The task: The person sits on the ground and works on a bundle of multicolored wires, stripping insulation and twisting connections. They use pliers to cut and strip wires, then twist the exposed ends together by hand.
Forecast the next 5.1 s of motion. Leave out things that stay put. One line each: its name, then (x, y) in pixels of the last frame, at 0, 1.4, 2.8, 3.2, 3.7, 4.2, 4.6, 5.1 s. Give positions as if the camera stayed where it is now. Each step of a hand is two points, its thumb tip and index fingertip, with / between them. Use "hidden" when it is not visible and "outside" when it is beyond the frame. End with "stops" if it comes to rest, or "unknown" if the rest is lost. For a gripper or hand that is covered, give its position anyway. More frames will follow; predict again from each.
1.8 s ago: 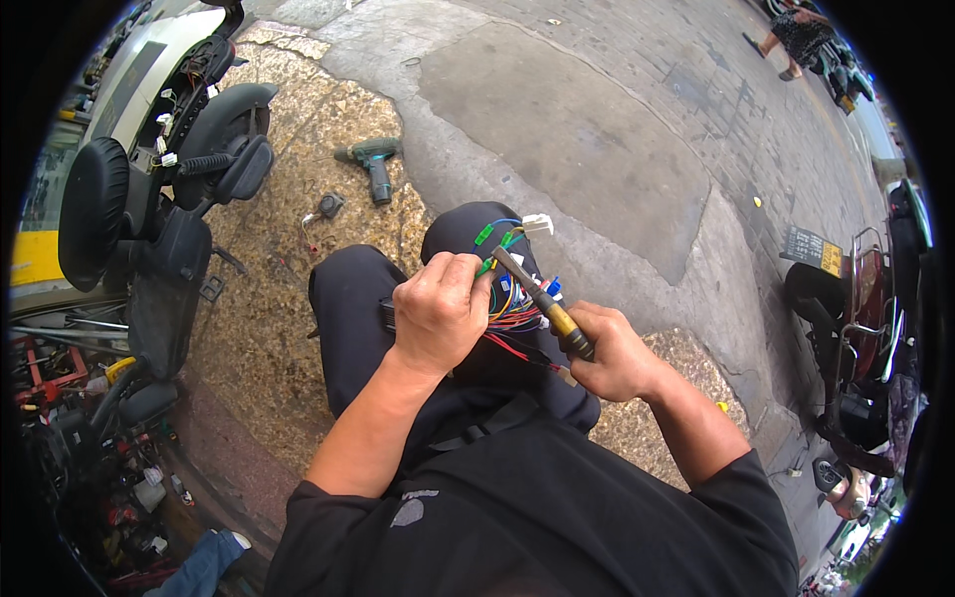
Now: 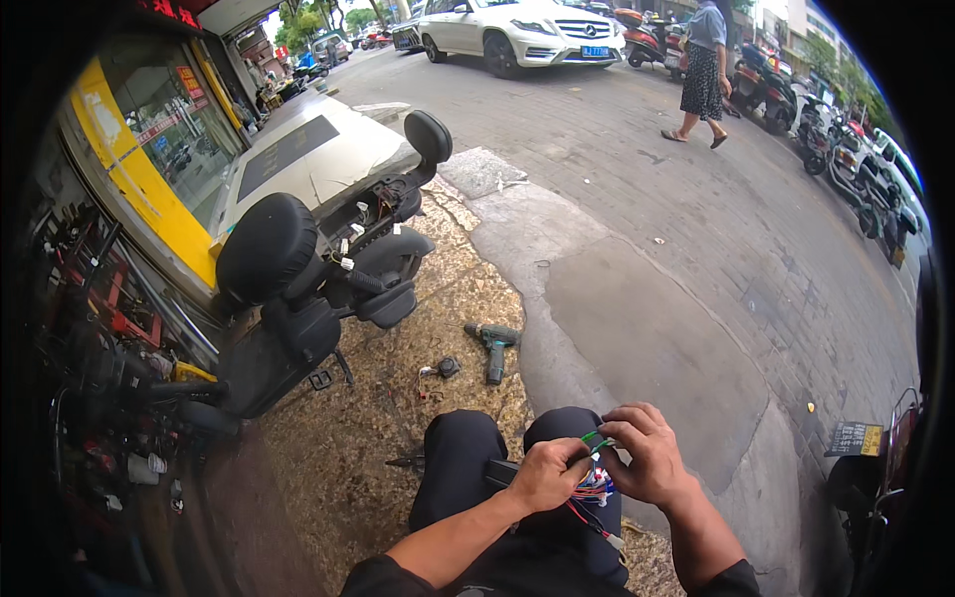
controller with multicolored wire bundle: (589, 481) (555, 428) (566, 443) (563, 469) (567, 466) (565, 462) (558, 459) (553, 439)
yellow-handled pliers: hidden hidden hidden hidden (602, 536) (599, 537) (598, 525) (642, 477)
left hand: (589, 459)/(587, 458) (539, 428)/(535, 428) (551, 443)/(552, 442) (536, 439)/(543, 437) (535, 429)/(539, 427) (532, 420)/(537, 420) (524, 426)/(530, 424) (528, 420)/(529, 419)
right hand: (608, 452)/(607, 434) (540, 457)/(537, 444) (540, 461)/(542, 459) (651, 434)/(647, 434) (600, 548)/(602, 548) (603, 549)/(608, 548) (598, 546)/(603, 549) (637, 485)/(641, 488)

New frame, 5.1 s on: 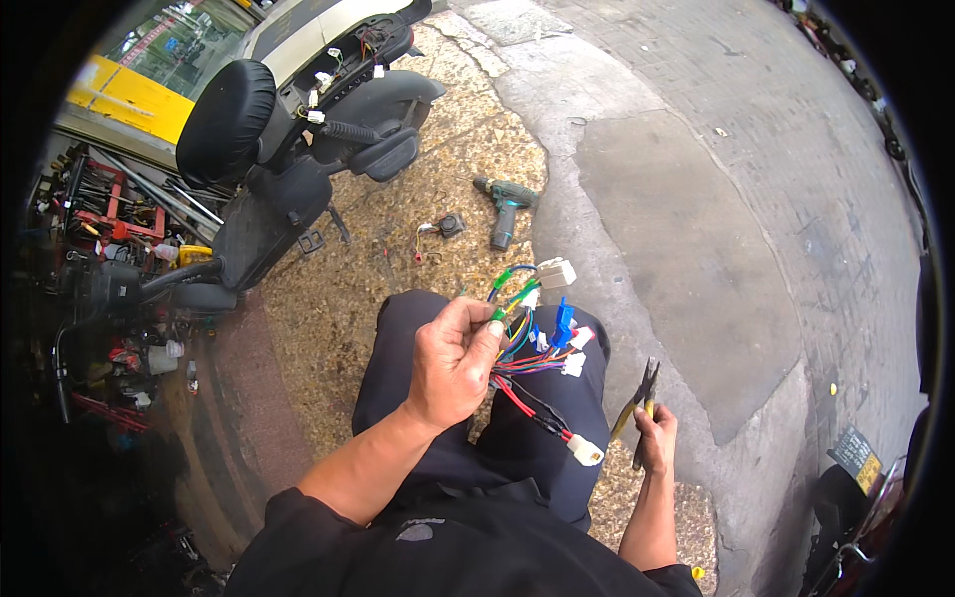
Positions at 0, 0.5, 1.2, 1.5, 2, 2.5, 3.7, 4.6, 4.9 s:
controller with multicolored wire bundle: (525, 355) (462, 407) (400, 414) (397, 415) (405, 421) (415, 417) (429, 410) (450, 383) (454, 374)
yellow-handled pliers: (645, 403) (577, 468) (384, 402) (387, 399) (410, 407) (412, 412) (446, 415) (461, 411) (520, 410)
left hand: (495, 323)/(499, 320) (449, 322)/(450, 316) (383, 353)/(389, 351) (383, 356)/(391, 360) (393, 362)/(397, 363) (402, 361)/(409, 359) (432, 353)/(436, 361) (459, 359)/(461, 359) (459, 327)/(461, 336)
right hand: (637, 411)/(640, 416) (612, 499)/(601, 419) (513, 427)/(479, 380) (508, 421)/(479, 392) (512, 428)/(487, 402) (516, 440)/(493, 416) (534, 453)/(511, 416) (542, 451)/(521, 416) (582, 441)/(567, 413)

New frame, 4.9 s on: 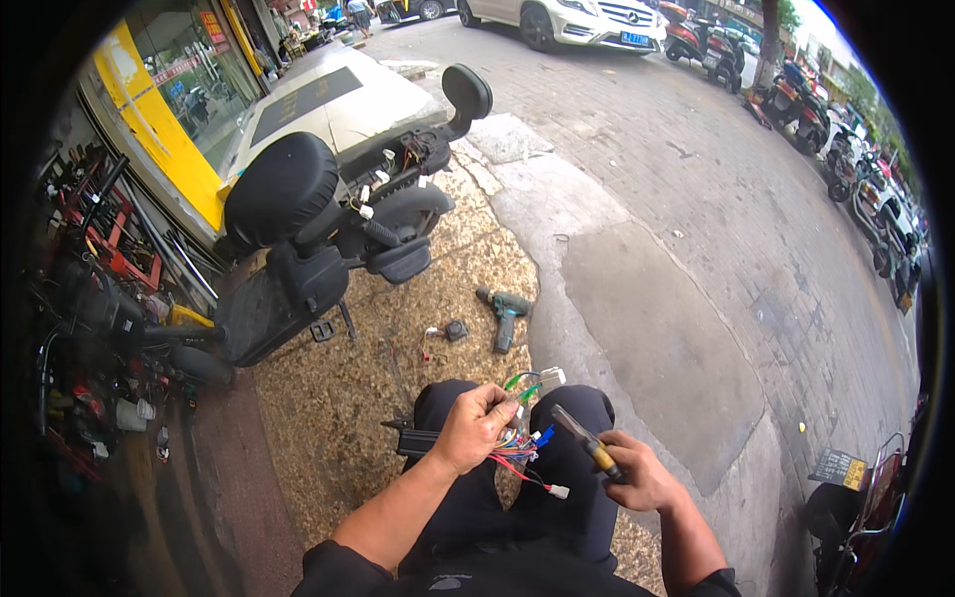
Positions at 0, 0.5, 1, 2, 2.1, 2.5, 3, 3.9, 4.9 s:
controller with multicolored wire bundle: (510, 440) (517, 430) (495, 377) (465, 386) (465, 388) (463, 396) (451, 399) (451, 403) (485, 401)
yellow-handled pliers: (589, 445) (611, 502) (611, 502) hidden hidden hidden hidden hidden hidden
left hand: (515, 402)/(515, 410) (522, 384)/(523, 383) (464, 366)/(465, 359) (453, 401)/(462, 388) (454, 402)/(462, 393) (458, 408)/(460, 413) (443, 405)/(441, 419) (451, 413)/(449, 424) (471, 434)/(460, 443)
right hand: (611, 484)/(597, 464) (616, 470)/(599, 459) (475, 417)/(484, 399) (470, 416)/(473, 418) (468, 415)/(470, 416) (460, 425)/(471, 433) (455, 438)/(473, 449) (457, 445)/(475, 457) (487, 445)/(501, 452)

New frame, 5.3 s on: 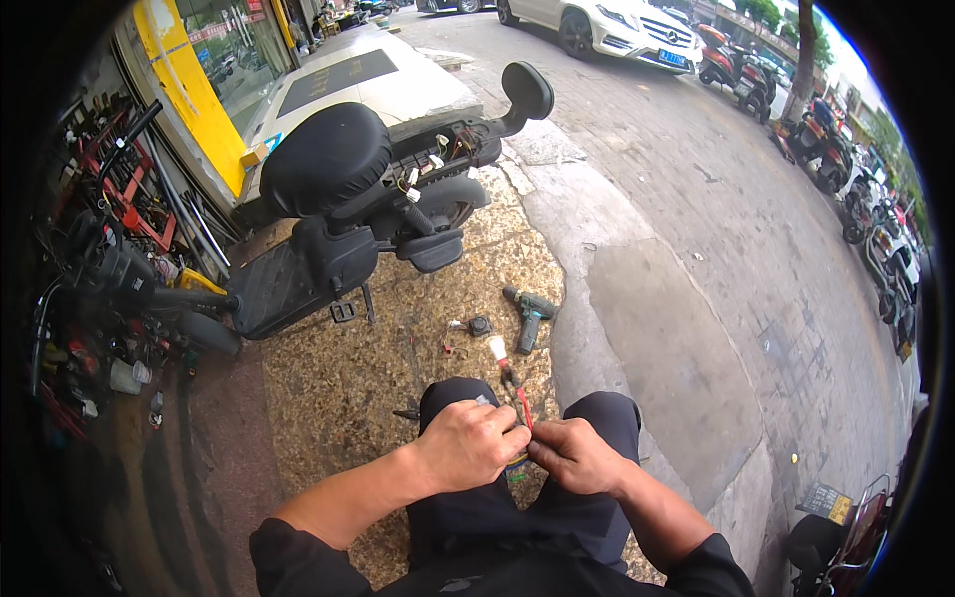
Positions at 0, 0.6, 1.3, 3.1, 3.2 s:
controller with multicolored wire bundle: (521, 440) (521, 482) (527, 478) (532, 444) (532, 445)
left hand: (509, 445)/(508, 440) (511, 477)/(502, 468) (518, 466)/(511, 455) (504, 431)/(511, 424) (503, 432)/(512, 425)
right hand: (526, 447)/(532, 448) (538, 480)/(553, 481) (544, 466)/(560, 468) (554, 443)/(570, 450) (554, 443)/(570, 450)

